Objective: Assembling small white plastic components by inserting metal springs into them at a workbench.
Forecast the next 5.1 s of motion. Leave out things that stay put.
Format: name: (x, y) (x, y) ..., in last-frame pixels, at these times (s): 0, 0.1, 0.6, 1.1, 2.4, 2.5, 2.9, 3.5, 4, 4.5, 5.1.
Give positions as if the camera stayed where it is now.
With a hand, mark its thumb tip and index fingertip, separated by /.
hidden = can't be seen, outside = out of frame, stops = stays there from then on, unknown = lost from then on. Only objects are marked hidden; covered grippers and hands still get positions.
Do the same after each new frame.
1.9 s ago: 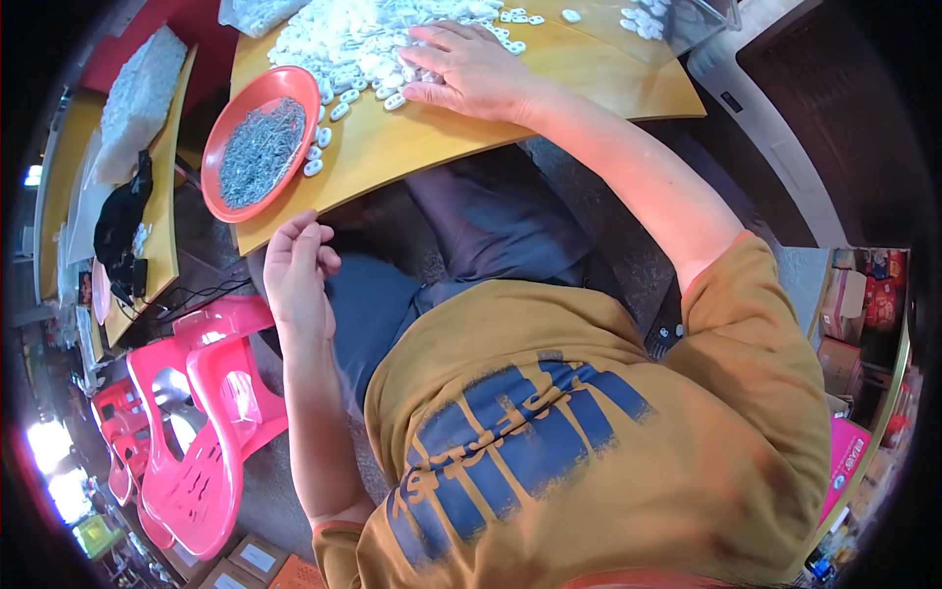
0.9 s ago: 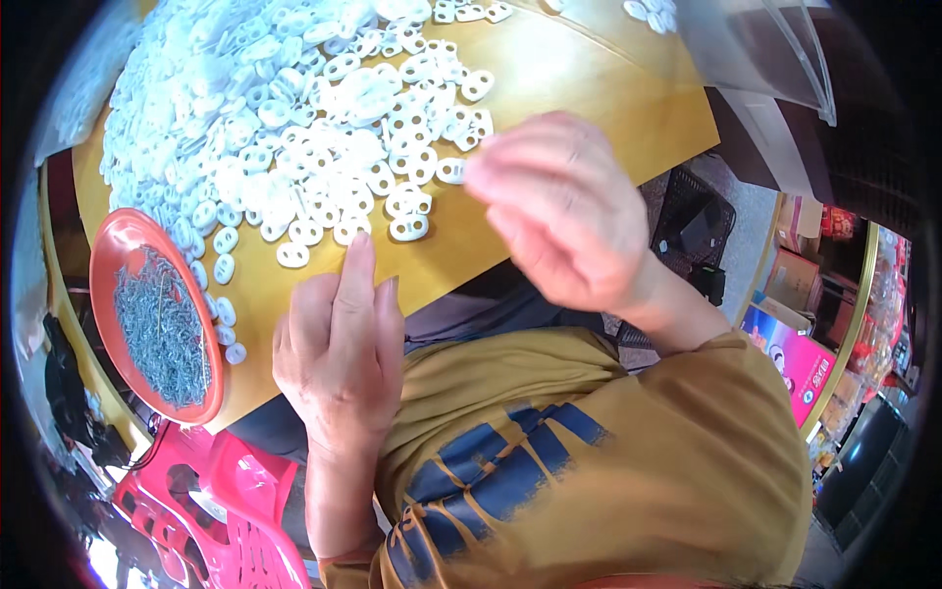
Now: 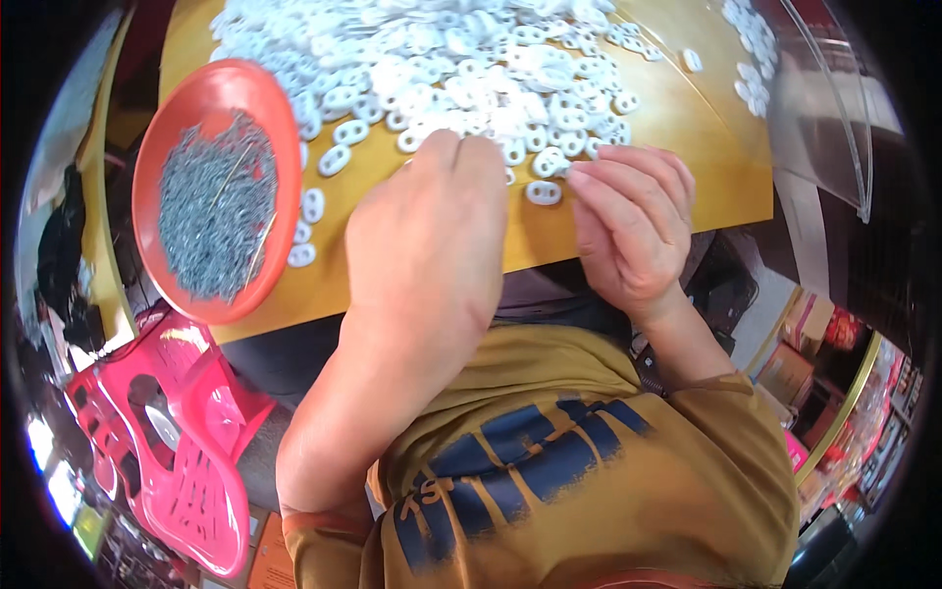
small white plastic cord-lock insert: hidden hidden hidden (489, 296) (406, 341) (405, 340) (371, 355) (288, 369) (291, 369) (299, 363) (297, 361)
small metal spring: hidden hidden hidden hidden hidden hidden hidden (279, 364) (287, 369) (290, 368) (305, 364)
left hand: (468, 197)/(472, 188) (470, 194)/(471, 178) (494, 188)/(490, 176) (463, 311)/(452, 304) (404, 350)/(393, 352) (405, 349)/(393, 350) (373, 361)/(357, 362) (280, 389)/(273, 350) (285, 387)/(277, 354) (287, 377)/(280, 345) (289, 373)/(275, 348)
right hand: (582, 192)/(576, 175) (584, 190)/(580, 177) (583, 186)/(584, 175) (512, 181)/(492, 150) (243, 140)/(240, 139) (242, 135)/(241, 134) (181, 191)/(198, 177) (293, 351)/(293, 352) (302, 357)/(297, 354) (303, 359)/(299, 358) (314, 361)/(309, 359)

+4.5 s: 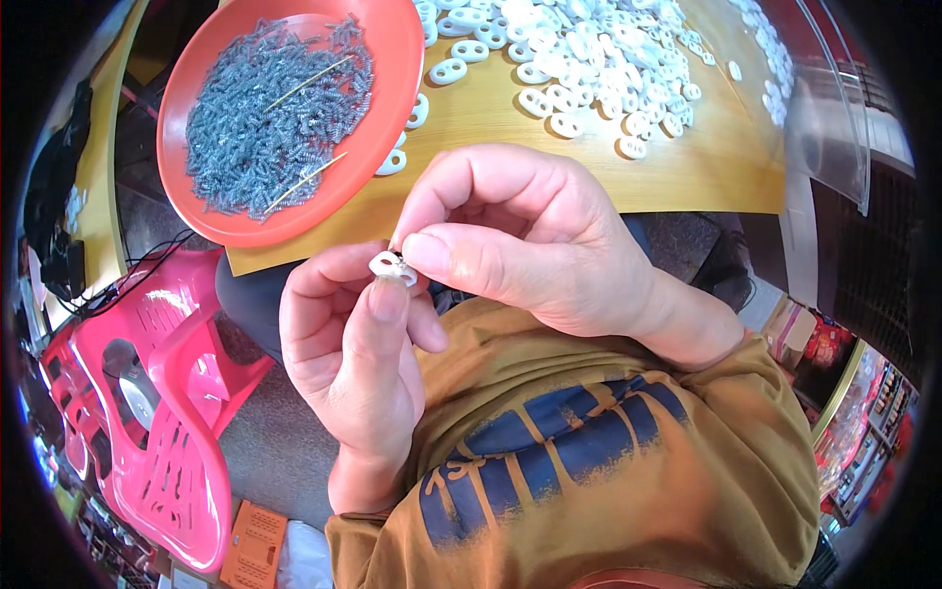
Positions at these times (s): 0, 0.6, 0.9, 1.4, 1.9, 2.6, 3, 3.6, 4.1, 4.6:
small white plastic cord-lock insert: (393, 268) (387, 268) (394, 275) (402, 274) (411, 270) (472, 262) (520, 253) (485, 256) (502, 254) (503, 251)
small metal spring: (402, 261) (413, 264) (418, 266) (425, 268) (420, 262) (483, 255) (536, 249) (502, 249) (519, 249) (517, 245)
white oval two-hole plastic shell: (631, 147) (631, 147) (631, 147) (631, 147) (631, 147) (686, 152) (682, 197) (643, 207) (630, 222) (601, 217)
left hand: (378, 283)/(363, 248) (378, 280)/(353, 253) (394, 290)/(366, 265) (404, 291)/(380, 264) (404, 273)/(392, 259) (466, 266)/(448, 243) (517, 268)/(491, 229) (480, 274)/(456, 237) (495, 269)/(475, 236) (497, 263)/(475, 239)
right hand: (432, 245)/(416, 250) (433, 257)/(420, 258) (439, 269)/(432, 269) (450, 276)/(442, 275) (524, 255)/(534, 223) (640, 174)/(645, 159) (629, 198)/(584, 161) (590, 210)/(541, 218) (569, 213)/(527, 231) (545, 237)/(533, 222)

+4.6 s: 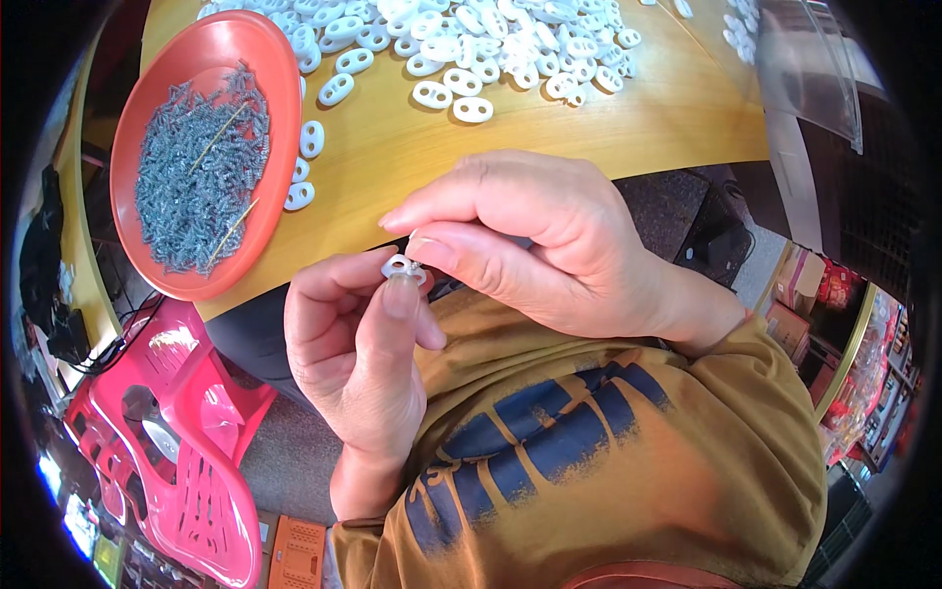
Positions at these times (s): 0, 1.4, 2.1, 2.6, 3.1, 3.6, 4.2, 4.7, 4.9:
small white plastic cord-lock insert: (403, 269) (411, 281) (427, 300) (442, 303) (444, 304) (439, 306) (448, 311) (529, 259) hidden
white oval two-hole plastic shell: (417, 246) (418, 256) (429, 275) (437, 281) (442, 291) (438, 293) (447, 304) (527, 250) hidden
left hand: (395, 286)/(374, 263) (400, 299)/(371, 242) (409, 325)/(383, 265) (429, 334)/(400, 263) (435, 345)/(399, 283) (434, 341)/(399, 284) (451, 340)/(416, 304) (419, 315)/(395, 271) (400, 289)/(392, 263)
right hand: (428, 253)/(421, 237) (450, 266)/(424, 252) (458, 323)/(408, 263) (465, 335)/(409, 268) (465, 333)/(412, 285) (461, 334)/(401, 285) (466, 333)/(421, 298) (540, 287)/(503, 222) unknown

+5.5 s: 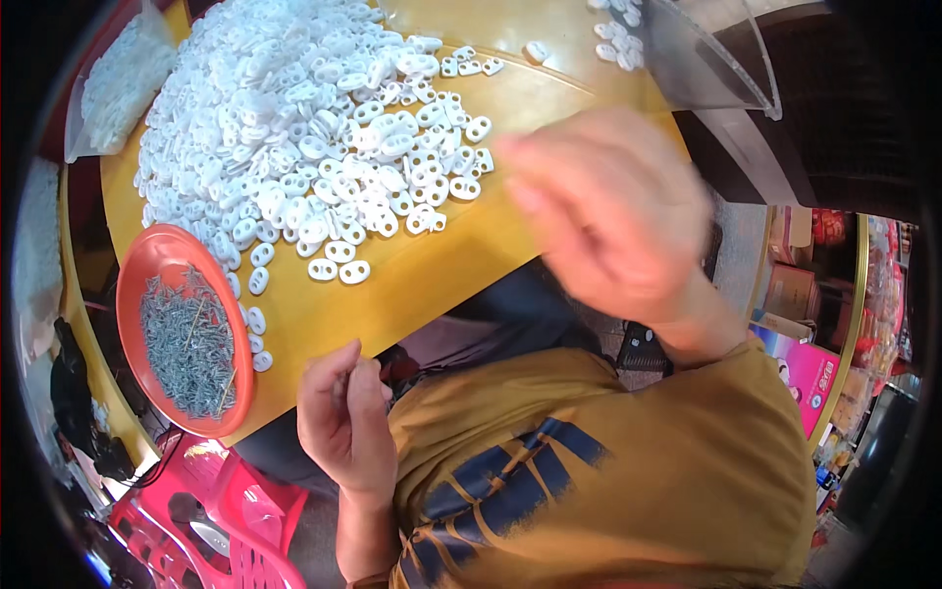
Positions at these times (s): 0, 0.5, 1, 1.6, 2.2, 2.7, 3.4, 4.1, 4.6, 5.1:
small white plastic cord-lock insert: (427, 221) (432, 222) (412, 257) (419, 269) (370, 374) (342, 411) (322, 423) (319, 414) stops
white oval two-hole plastic shell: hidden (421, 214) (399, 253) (384, 271) stops
left hand: (362, 374)/(346, 350) (420, 279)/(412, 225) (412, 313)/(393, 264) (399, 330)/(375, 284) (371, 388)/(361, 368) (345, 423)/(335, 403) (319, 434)/(321, 423) (319, 422)/(318, 413) stops
right hand: (528, 172)/(522, 149) (474, 252)/(459, 230) (451, 269)/(440, 253) (448, 282)/(452, 271) (394, 380)/(383, 367) (359, 408)/(343, 404) (206, 311)/(193, 311) (217, 303)/(206, 302) (212, 284)/(209, 277) (209, 281)/(212, 274)

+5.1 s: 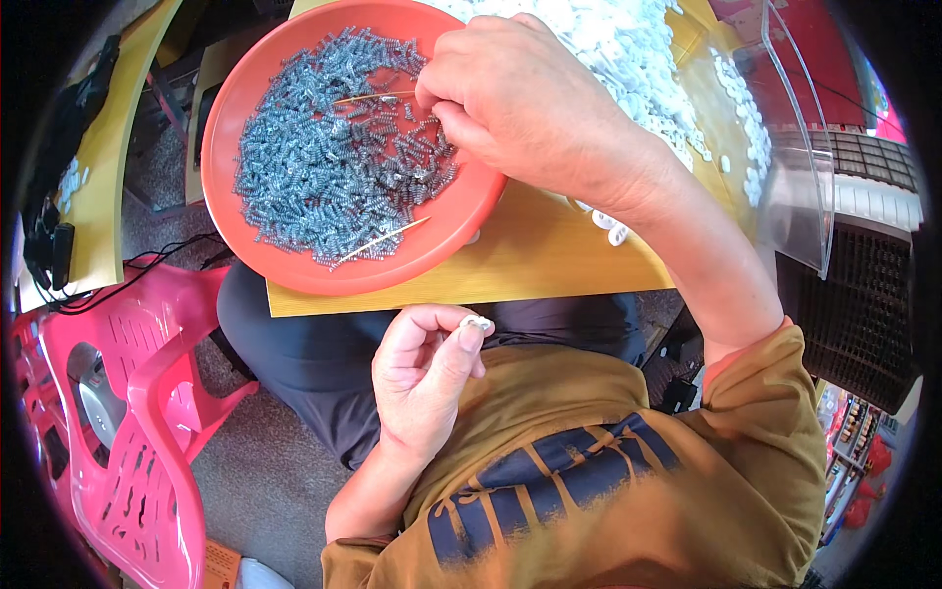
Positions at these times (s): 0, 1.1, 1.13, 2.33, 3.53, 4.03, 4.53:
small white plastic cord-lock insert: (477, 324) (476, 324) (477, 324) (466, 358) (571, 529) (578, 515) (568, 505)
small metal spring: hidden hidden hidden (480, 350) (607, 544) (611, 533) (612, 532)
left hand: (471, 332)/(468, 324) (470, 331)/(467, 323) (470, 331)/(467, 324) (465, 361)/(441, 353) (557, 538)/(561, 527) (563, 519)/(571, 524) (553, 505)/(573, 505)
right hand: (450, 110)/(453, 107) (446, 124)/(445, 110) (446, 124)/(446, 110) (505, 353)/(487, 341) (623, 538)/(611, 535) (623, 531)/(613, 526) (626, 529)/(613, 526)

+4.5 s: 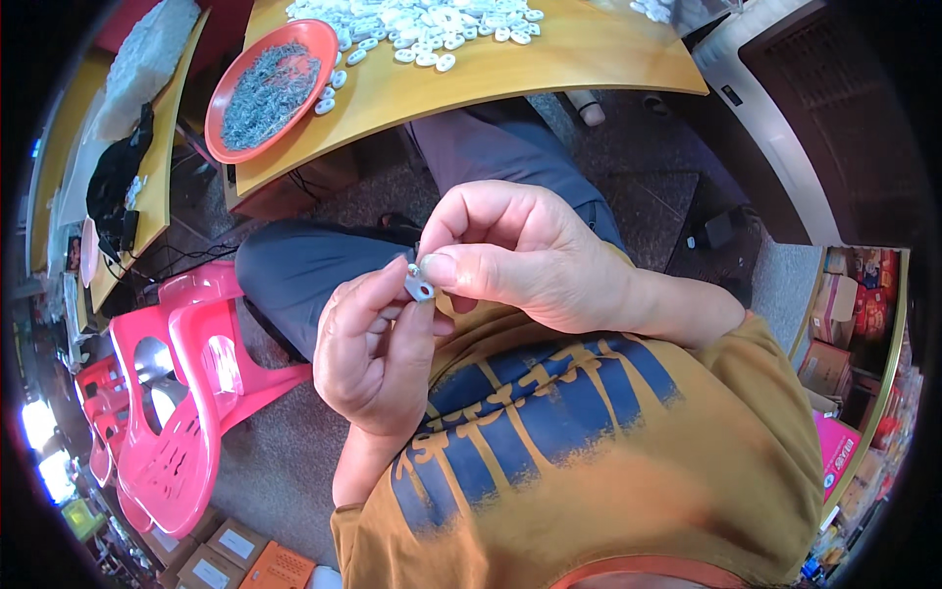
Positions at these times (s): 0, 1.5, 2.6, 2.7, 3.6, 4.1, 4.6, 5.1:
small white plastic cord-lock insert: (418, 286) (411, 295) (389, 269) (382, 252) (378, 166) (366, 155) (345, 109) (344, 111)
small metal spring: (417, 269) (427, 298) hidden hidden (388, 163) (377, 152) (357, 105) (355, 107)
white oval two-hole plastic shell: (425, 59) (425, 59) (425, 59) (425, 59) (425, 59) (400, 63) (378, 66) (374, 78)
left hand: (413, 298)/(391, 256) (395, 302)/(403, 293) (377, 276)/(388, 268) (371, 261)/(383, 255) (362, 163)/(372, 165) (352, 151)/(362, 155) (325, 106)/(342, 111) (323, 110)/(340, 114)
right hand: (441, 265)/(431, 271) (449, 297)/(446, 283) (414, 265)/(416, 265) (403, 248)/(405, 248) (440, 71)/(441, 53) (406, 63)/(416, 60) (386, 55)/(368, 63) (382, 70)/(361, 81)

